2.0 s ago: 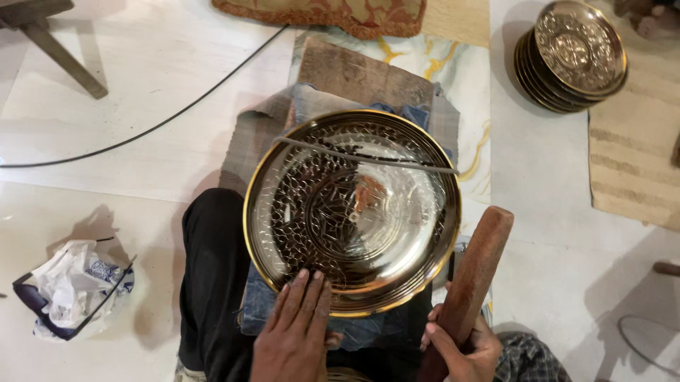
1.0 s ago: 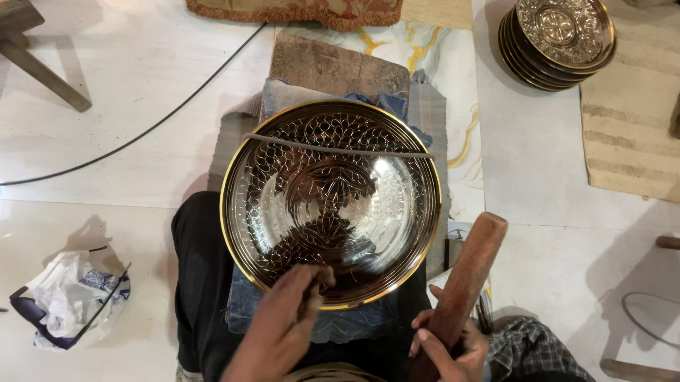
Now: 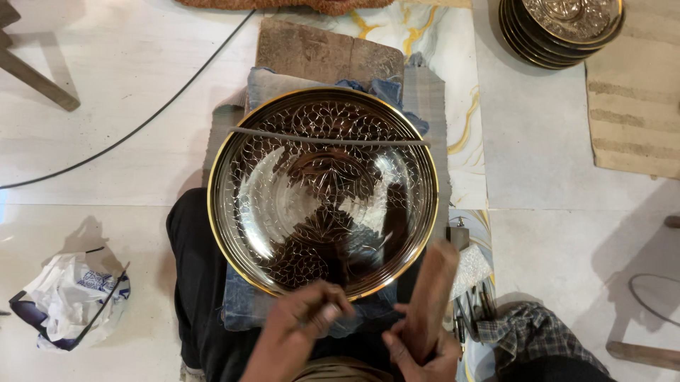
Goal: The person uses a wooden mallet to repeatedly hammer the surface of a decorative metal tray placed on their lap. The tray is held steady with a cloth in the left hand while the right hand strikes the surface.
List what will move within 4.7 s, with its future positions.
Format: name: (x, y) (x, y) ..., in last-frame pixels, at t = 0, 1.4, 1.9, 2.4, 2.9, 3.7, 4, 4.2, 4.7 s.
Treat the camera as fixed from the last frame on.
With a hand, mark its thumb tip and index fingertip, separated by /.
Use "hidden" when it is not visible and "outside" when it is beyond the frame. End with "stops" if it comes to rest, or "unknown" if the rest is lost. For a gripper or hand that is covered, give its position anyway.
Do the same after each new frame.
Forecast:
wooden mallet stick: (430, 300) (386, 257) (376, 247) (408, 265) (410, 321) (400, 342) (410, 358) (433, 360) (421, 334)
small metal chisel: (317, 308) (299, 287) (312, 273) (334, 277) (351, 280) (362, 291) (357, 302) (357, 300) (344, 287)
left hand: (339, 312)/(345, 318) (304, 287)/(301, 268) (307, 286)/(316, 268) (311, 296)/(339, 271) (318, 289)/(355, 277) (329, 281)/(369, 287) (335, 294)/(365, 302) (328, 287)/(365, 298) (320, 291)/(360, 278)
right hand: (392, 333)/(400, 320) (408, 281)/(351, 234) (414, 281)/(368, 227) (427, 322)/(427, 264) (425, 372)/(429, 321) (389, 350)/(397, 308) (398, 367)/(417, 323) (400, 366)/(421, 324) (412, 370)/(432, 329)

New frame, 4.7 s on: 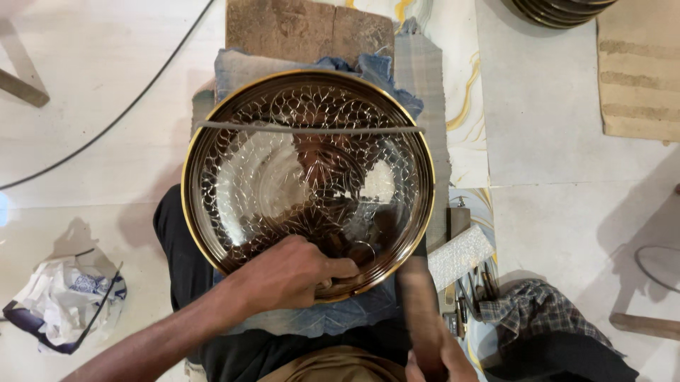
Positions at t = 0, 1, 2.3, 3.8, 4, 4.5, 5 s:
wooden mallet stick: (423, 316) (351, 248) (443, 310) (420, 309) (410, 298) (402, 290) (373, 254)
small metal chisel: (342, 278) (313, 257) (351, 267) (350, 270) (342, 270) (313, 259) (310, 255)
left hand: (318, 283)/(358, 268) (305, 271)/(304, 243) (329, 278)/(356, 263) (334, 281)/(356, 265) (323, 282)/(348, 263) (304, 266)/(323, 244) (302, 265)/(306, 244)
right hand: (416, 352)/(434, 311) (400, 298)/(379, 237) (433, 351)/(450, 309) (423, 350)/(443, 303) (425, 340)/(441, 294) (420, 335)/(424, 281) (406, 304)/(398, 240)

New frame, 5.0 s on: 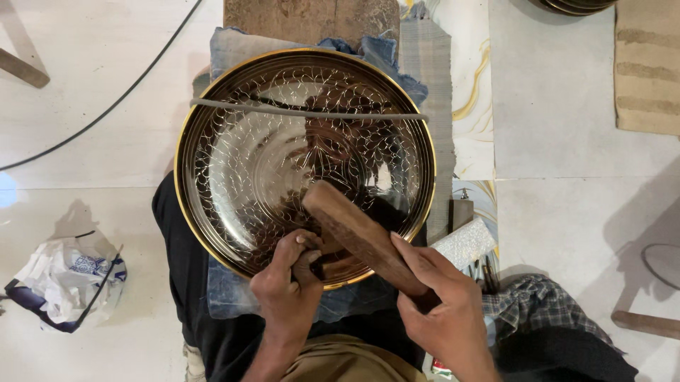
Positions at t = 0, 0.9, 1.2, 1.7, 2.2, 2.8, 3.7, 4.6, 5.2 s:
wooden mallet stick: (372, 244) (370, 233) (388, 250) (419, 277) (409, 312) (418, 336) (425, 263) (382, 274) (349, 224)
small metal chisel: (308, 243) (315, 244) (321, 249) (346, 246) (354, 253) (353, 274) (339, 247) (310, 241) (301, 234)
left hand: (300, 253)/(304, 232) (304, 255)/(318, 233) (309, 262)/(333, 236) (313, 259)/(350, 242) (320, 252)/(363, 253) (328, 262)/(359, 273) (306, 265)/(336, 237) (302, 253)/(314, 229) (297, 246)/(295, 222)
right hand: (404, 295)/(397, 231) (423, 276)/(386, 214) (429, 289)/(417, 222) (428, 319)/(444, 265) (409, 343)/(429, 306) (406, 356)/(424, 323) (424, 298)/(436, 249) (414, 315)/(403, 258) (400, 276)/(376, 209)

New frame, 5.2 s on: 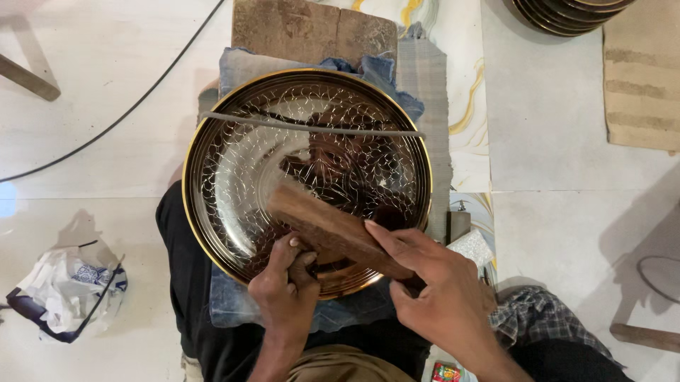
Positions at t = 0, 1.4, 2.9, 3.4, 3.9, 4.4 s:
wooden mallet stick: (348, 235) (398, 273) (397, 262) (376, 243) (383, 247) (347, 221)
small metal chisel: (302, 244) (339, 255) (336, 250) (320, 249) (293, 239) (295, 238)
left hand: (297, 256)/(296, 232) (310, 263)/(341, 250) (303, 262)/(330, 244) (304, 277)/(319, 245) (300, 251)/(298, 234) (292, 256)/(286, 227)
right hand: (398, 286)/(375, 219) (423, 316)/(428, 266) (422, 307)/(423, 256) (425, 282)/(409, 223) (402, 298)/(401, 239) (396, 267)/(355, 196)

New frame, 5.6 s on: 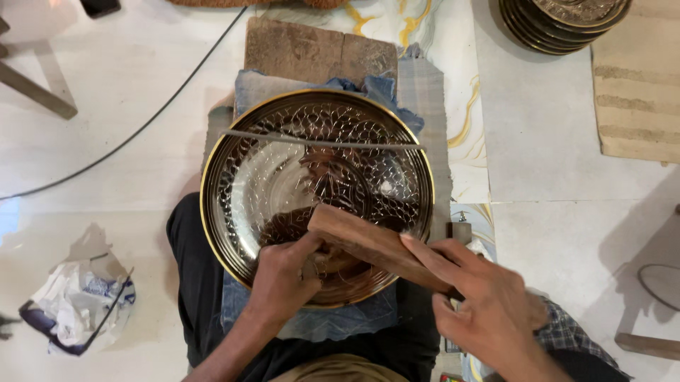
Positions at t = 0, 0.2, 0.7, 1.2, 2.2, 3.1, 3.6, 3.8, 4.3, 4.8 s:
wooden mallet stick: (391, 253) (396, 264) (404, 320) (399, 308) (369, 240) (357, 209) (389, 264) (409, 290) (415, 308) (385, 251)
small metal chisel: (320, 248) (333, 254) (354, 267) (351, 266) (309, 254) (304, 242) (325, 249) (346, 249) (352, 265) (315, 250)
left hand: (313, 270)/(327, 241) (317, 265)/(341, 246) (325, 252)/(364, 257) (318, 257)/(352, 255) (305, 272)/(306, 242) (302, 253)/(304, 234) (314, 253)/(333, 242) (322, 249)/(347, 244) (326, 249)/(352, 254) (301, 256)/(321, 236)
right hand: (438, 298)/(411, 235) (433, 312)/(427, 257) (405, 356)/(421, 314) (410, 339)/(437, 310) (430, 279)/(375, 216) (420, 261)/(362, 187) (429, 307)/(419, 257) (407, 338)/(424, 289) (409, 335)/(430, 304) (424, 284)/(404, 231)

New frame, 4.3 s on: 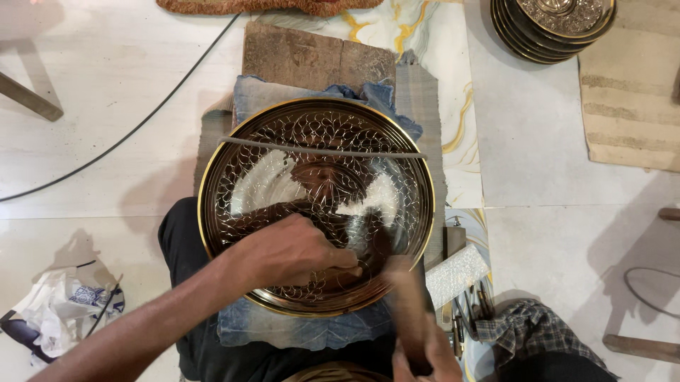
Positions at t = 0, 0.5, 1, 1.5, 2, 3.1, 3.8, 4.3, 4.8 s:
wooden mallet stick: (410, 313) (383, 258) (354, 241) (374, 243) (404, 280) (408, 292) (404, 257) (397, 250) (390, 263)
small metal chisel: (348, 271) (312, 256) (303, 260) (299, 258) (333, 249) (331, 258) (332, 260) (340, 259) (335, 265)
left hand: (323, 255)/(349, 260) (297, 262)/(317, 242) (302, 273)/(298, 246) (297, 267)/(298, 245) (294, 258)/(327, 246) (316, 270)/(337, 247) (320, 274)/(338, 250) (319, 278)/(339, 258) (319, 285)/(340, 261)
right hand: (405, 339)/(425, 309) (422, 290)/(402, 237) (418, 280)/(360, 218) (409, 273)/(353, 217) (408, 318)/(419, 273) (407, 335)/(426, 290) (436, 289)/(411, 229) (437, 301)/(410, 243) (431, 306)/(410, 253)

